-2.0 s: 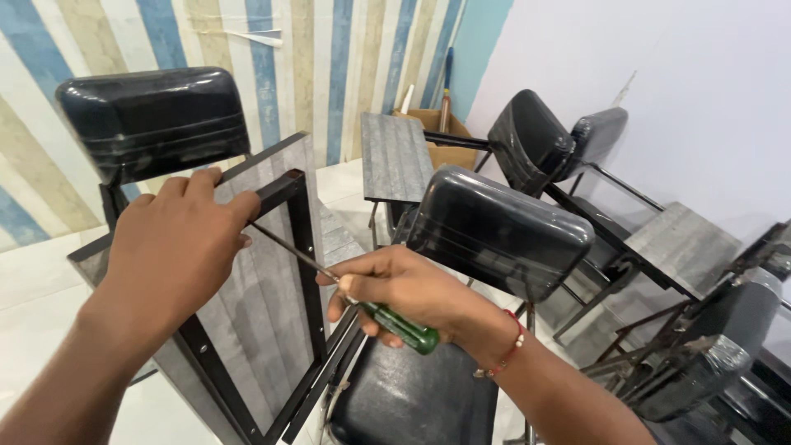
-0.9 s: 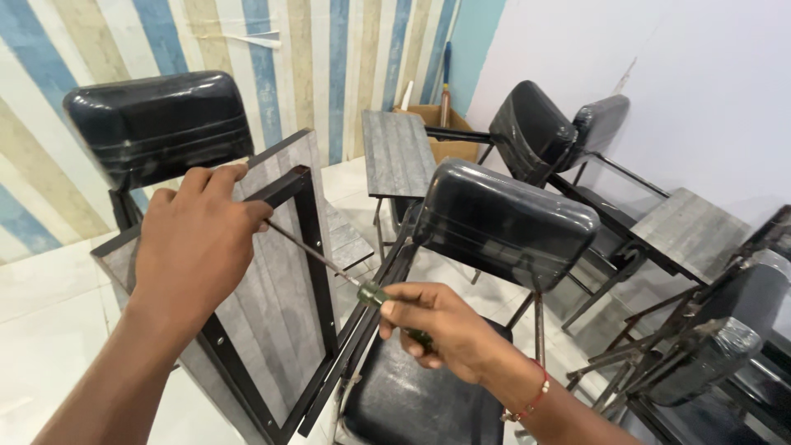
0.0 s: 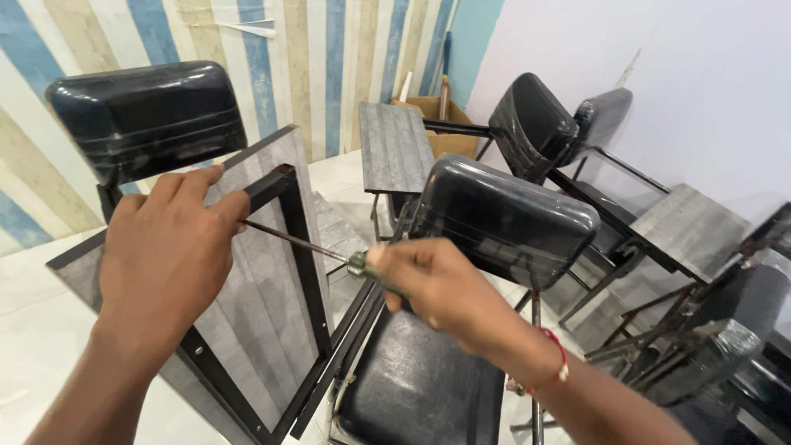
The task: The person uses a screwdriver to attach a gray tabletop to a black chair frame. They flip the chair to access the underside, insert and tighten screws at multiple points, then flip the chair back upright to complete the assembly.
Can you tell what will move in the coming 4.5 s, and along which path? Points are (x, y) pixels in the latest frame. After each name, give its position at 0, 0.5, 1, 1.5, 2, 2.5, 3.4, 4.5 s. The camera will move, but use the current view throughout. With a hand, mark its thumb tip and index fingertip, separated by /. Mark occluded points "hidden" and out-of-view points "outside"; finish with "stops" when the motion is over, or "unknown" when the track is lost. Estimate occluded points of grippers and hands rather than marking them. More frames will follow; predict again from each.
green-handled screwdriver: (344, 260) (337, 261) (337, 267) (336, 269) (347, 271) (345, 275) (346, 278) (332, 279)
left hand: (226, 223)/(233, 210) (207, 225)/(225, 209) (219, 226)/(235, 218) (222, 225)/(244, 217) (216, 228)/(232, 217) (224, 238)/(229, 227) (217, 224)/(228, 206) (220, 228)/(226, 221)
right hand: (372, 266)/(368, 278) (369, 284)/(370, 252) (372, 272)/(359, 268) (370, 296)/(353, 263) (375, 277)/(351, 289) (380, 283)/(361, 270) (376, 275)/(369, 291) (369, 286)/(350, 292)

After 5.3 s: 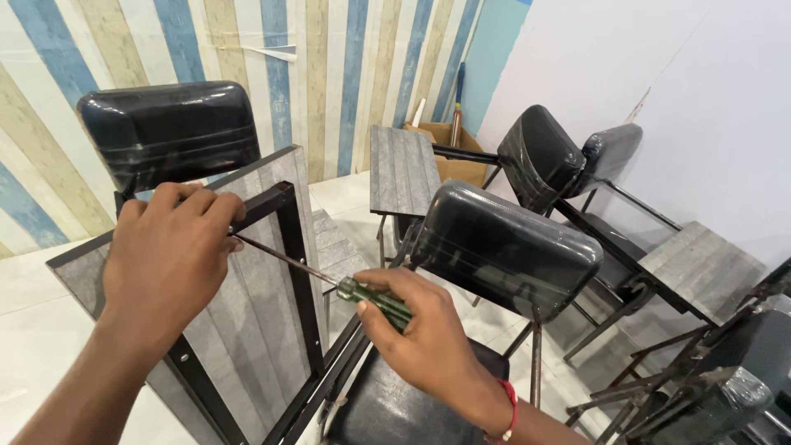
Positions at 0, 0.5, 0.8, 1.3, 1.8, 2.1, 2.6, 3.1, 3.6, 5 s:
green-handled screwdriver: (332, 283) (332, 290) (331, 288) (327, 284) (325, 275) (324, 288) (327, 273) (324, 288) (329, 289) (318, 294)
left hand: (236, 246)/(232, 218) (232, 242)/(226, 235) (234, 244)/(228, 235) (218, 235)/(223, 230) (224, 232)/(228, 219) (215, 228)/(224, 224) (228, 229)/(231, 224) (220, 232)/(230, 229) (225, 228)/(233, 226) (222, 231)/(224, 217)
right hand: (362, 307)/(359, 280) (360, 317)/(355, 289) (357, 311)/(353, 286) (360, 290)/(348, 288) (362, 312)/(345, 274) (347, 294)/(330, 312) (351, 305)/(346, 266) (354, 298)/(343, 290) (378, 293)/(347, 289) (348, 322)/(349, 309)

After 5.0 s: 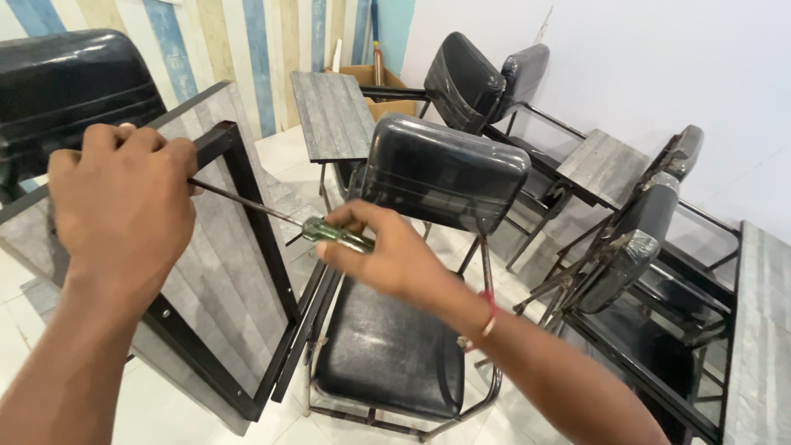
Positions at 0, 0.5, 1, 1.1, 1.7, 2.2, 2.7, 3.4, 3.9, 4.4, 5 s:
green-handled screwdriver: (294, 222) (297, 215) (302, 252) (304, 254) (311, 357) (288, 363) (282, 362) (279, 352) (239, 385) (288, 375) (287, 382)
left hand: (176, 182)/(175, 167) (177, 184)/(171, 168) (200, 204)/(182, 144) (196, 210)/(161, 143) (204, 332)/(165, 268) (188, 319)/(170, 259) (184, 318)/(183, 303) (186, 327)/(178, 313) (208, 330)/(198, 313) (206, 325)/(201, 312) (199, 321)/(200, 309)
right hand: (329, 239)/(326, 233) (337, 241)/(324, 210) (327, 270)/(324, 278) (330, 273)/(327, 281) (343, 379)/(336, 360) (315, 394)/(316, 361) (324, 368)/(302, 374) (310, 371)/(297, 345) (266, 382)/(247, 403) (321, 391)/(299, 391) (312, 394)/(294, 402)

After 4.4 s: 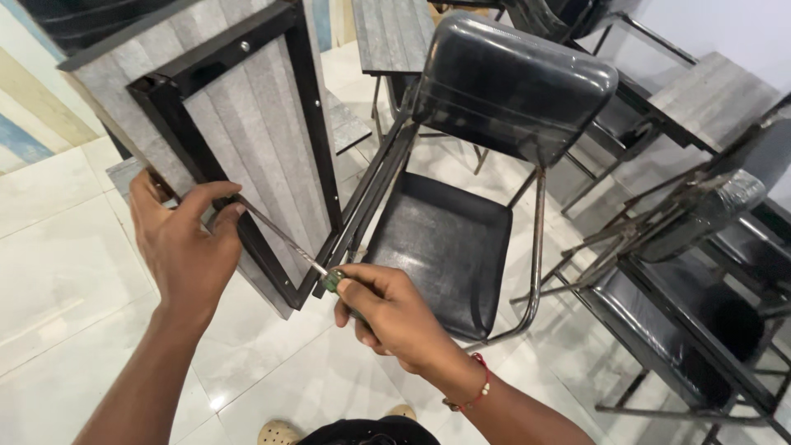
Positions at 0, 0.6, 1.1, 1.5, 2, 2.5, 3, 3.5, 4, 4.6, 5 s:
green-handled screwdriver: (314, 265) (311, 269) (308, 271) (313, 273) (315, 259) (307, 272) (307, 274) (310, 273) (312, 238) stops
left hand: (240, 209)/(234, 195) (233, 204)/(233, 191) (231, 207)/(227, 192) (232, 210)/(231, 193) (238, 205)/(231, 191) (230, 206)/(230, 193) (226, 207)/(226, 194) (229, 207)/(230, 195) (227, 209)/(224, 199) (223, 197)/(219, 189) (230, 200)/(226, 187)
right hand: (344, 282)/(324, 281) (334, 283)/(317, 289) (334, 280)/(309, 292) (340, 282)/(315, 293) (347, 273)/(320, 283) (338, 282)/(310, 292) (335, 288)/(310, 295) (340, 289)/(316, 295) (335, 258)/(332, 257) (350, 242)/(328, 239) (350, 258)/(329, 236)

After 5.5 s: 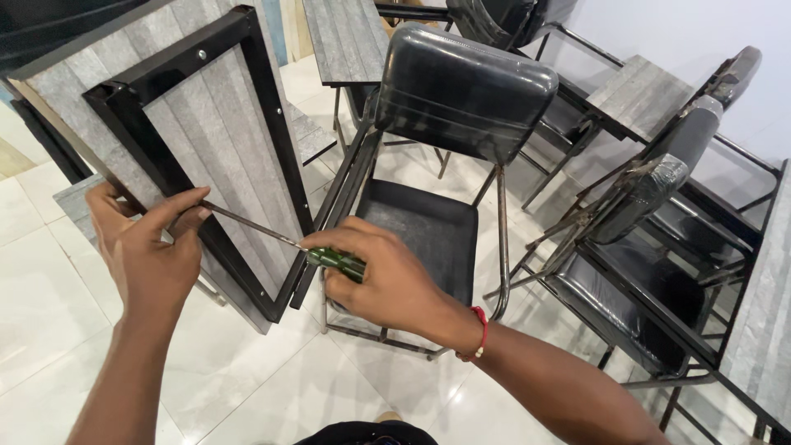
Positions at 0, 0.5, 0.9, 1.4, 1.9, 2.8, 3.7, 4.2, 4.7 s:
green-handled screwdriver: (294, 245) (304, 236) (289, 235) (295, 231) (292, 234) (288, 255) (292, 267) (292, 265) (302, 275)
left hand: (205, 213)/(203, 196) (207, 213)/(201, 194) (198, 215)/(194, 199) (193, 213)/(193, 202) (197, 216)/(188, 200) (198, 216)/(195, 204) (194, 221)/(195, 207) (204, 226)/(199, 207) (216, 235)/(204, 205)
right hand: (337, 276)/(306, 245) (334, 250)/(318, 250) (309, 252)/(312, 251) (330, 238)/(300, 245) (326, 258)/(309, 228) (310, 275)/(302, 245) (313, 261)/(291, 277) (323, 291)/(316, 260) (322, 282)/(296, 294)

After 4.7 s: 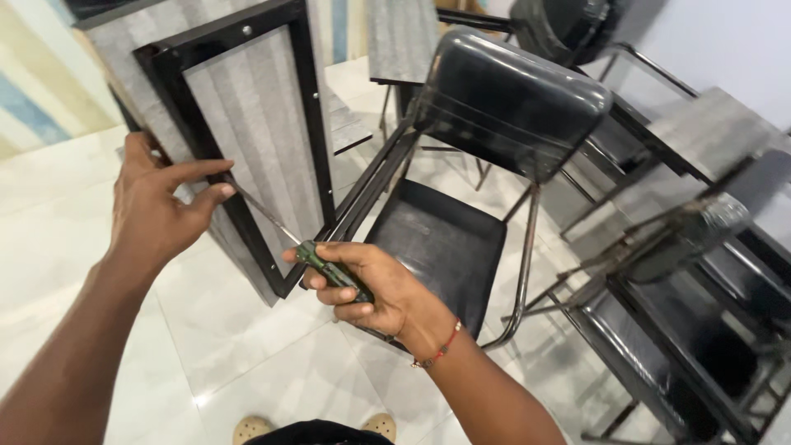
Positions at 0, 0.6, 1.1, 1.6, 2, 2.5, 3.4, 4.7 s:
green-handled screwdriver: (299, 245) (317, 257) (316, 261) (318, 264) (322, 255) (322, 234) (330, 253) (307, 255)
left hand: (231, 196)/(225, 167) (246, 204)/(237, 186) (240, 216)/(233, 190) (247, 214)/(240, 188) (241, 196)/(240, 180) (242, 190)/(245, 179) (234, 208)/(249, 194) (216, 201)/(228, 186)
right hand: (316, 255)/(290, 262) (338, 269)/(316, 264) (345, 288)/(331, 262) (335, 286)/(310, 287) (348, 257)/(333, 271) (350, 274)/(335, 237) (352, 284)/(343, 254) (329, 290)/(322, 283)

